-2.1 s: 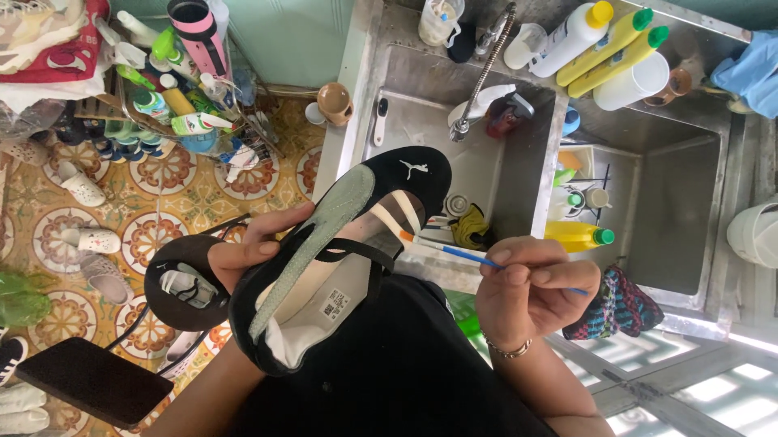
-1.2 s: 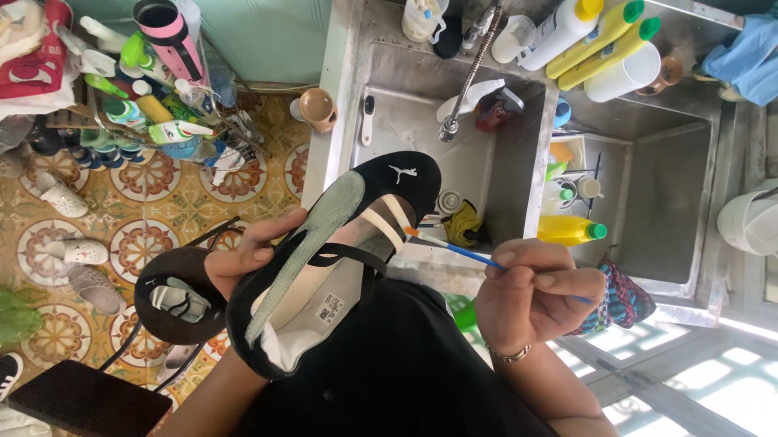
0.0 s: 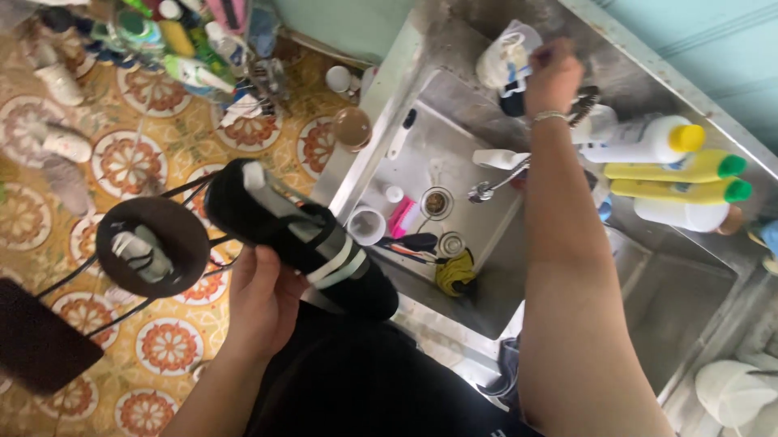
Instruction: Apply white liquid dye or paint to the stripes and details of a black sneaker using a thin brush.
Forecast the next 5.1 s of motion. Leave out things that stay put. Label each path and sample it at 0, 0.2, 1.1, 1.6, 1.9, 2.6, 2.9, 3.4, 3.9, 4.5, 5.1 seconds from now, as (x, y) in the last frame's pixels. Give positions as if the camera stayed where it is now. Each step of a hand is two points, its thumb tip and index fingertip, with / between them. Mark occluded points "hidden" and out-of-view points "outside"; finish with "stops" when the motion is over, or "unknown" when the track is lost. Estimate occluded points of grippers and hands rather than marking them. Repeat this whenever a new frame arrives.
black sneaker with white straps: (298, 238) (302, 227) (292, 275) (259, 303) (253, 303) (259, 296) (258, 297) (273, 286) (297, 237) (280, 252) (305, 227)
thin blue paintbrush: (578, 95) (585, 61) (497, 358) (418, 395) (420, 383) (433, 374) (433, 373) (429, 377) (572, 151) (557, 60) (586, 276)
left hand: (263, 247)/(281, 228) (273, 231)/(286, 214) (312, 298)/(253, 263) (287, 334)/(225, 295) (281, 337)/(216, 291) (287, 334)/(222, 293) (286, 335)/(223, 294) (296, 320)/(237, 277) (296, 251)/(264, 208) (265, 258)/(248, 233) (312, 240)/(266, 214)
right hand: (539, 53)/(543, 51) (592, 58)/(602, 62) (528, 379)/(533, 385) (444, 413)/(462, 421) (447, 400)/(463, 408) (462, 392)/(475, 404) (461, 389)/(475, 401) (460, 389)/(476, 399) (577, 155)/(591, 161) (553, 57)/(559, 57) (605, 288)/(607, 295)

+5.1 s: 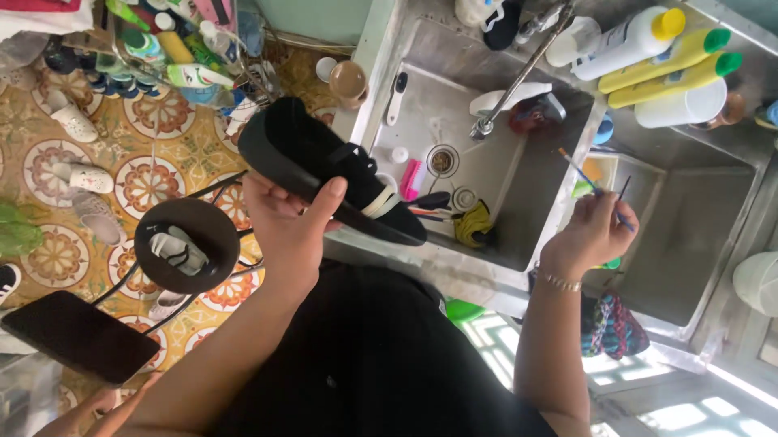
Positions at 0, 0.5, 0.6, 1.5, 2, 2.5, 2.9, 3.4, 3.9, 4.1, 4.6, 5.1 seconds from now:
black sneaker with white straps: (326, 172) (318, 214) (314, 218) (302, 223) (301, 224) (305, 224) (305, 223) (305, 221) (304, 225) (305, 226) (319, 223) (283, 255)
thin blue paintbrush: (597, 189) (479, 290) (469, 295) (459, 293) (453, 296) (454, 295) (442, 303) (443, 307) (430, 322) (427, 323) (528, 196) (543, 106)
left hand: (335, 182)/(289, 168) (341, 236)/(280, 202) (336, 241)/(277, 209) (324, 245)/(265, 213) (322, 245)/(262, 214) (326, 245)/(269, 216) (328, 247)/(268, 220) (330, 247)/(268, 216) (332, 249)/(269, 219) (331, 248)/(270, 220) (326, 233)/(282, 192) (273, 264)/(248, 235)
right hand: (617, 195)/(620, 202) (510, 293)/(528, 300) (497, 298)/(518, 304) (482, 296)/(503, 306) (479, 298)/(503, 306) (474, 296)/(497, 304) (461, 303)/(489, 311) (458, 307)/(488, 317) (439, 323)/(470, 339) (433, 324)/(464, 339) (550, 202)/(568, 209) outside

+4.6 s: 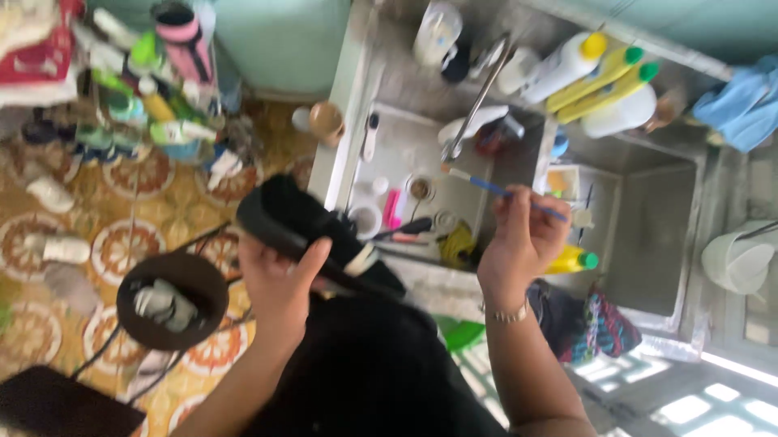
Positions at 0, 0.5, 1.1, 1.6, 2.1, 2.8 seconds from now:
black sneaker with white straps: (316, 238) (281, 278) (289, 262) (315, 224) (332, 235) (314, 244)
thin blue paintbrush: (504, 193) (506, 116) (507, 50) (543, 208) (475, 282) (460, 291)
left hand: (324, 246)/(278, 213) (273, 287)/(246, 263) (278, 268)/(257, 240) (310, 225)/(287, 210) (336, 252)/(300, 222) (322, 267)/(284, 229)
right hand: (524, 196)/(541, 200) (468, 24)/(474, 22) (513, 49)/(520, 54) (558, 209)/(564, 215) (502, 279)/(518, 281) (483, 287)/(503, 289)

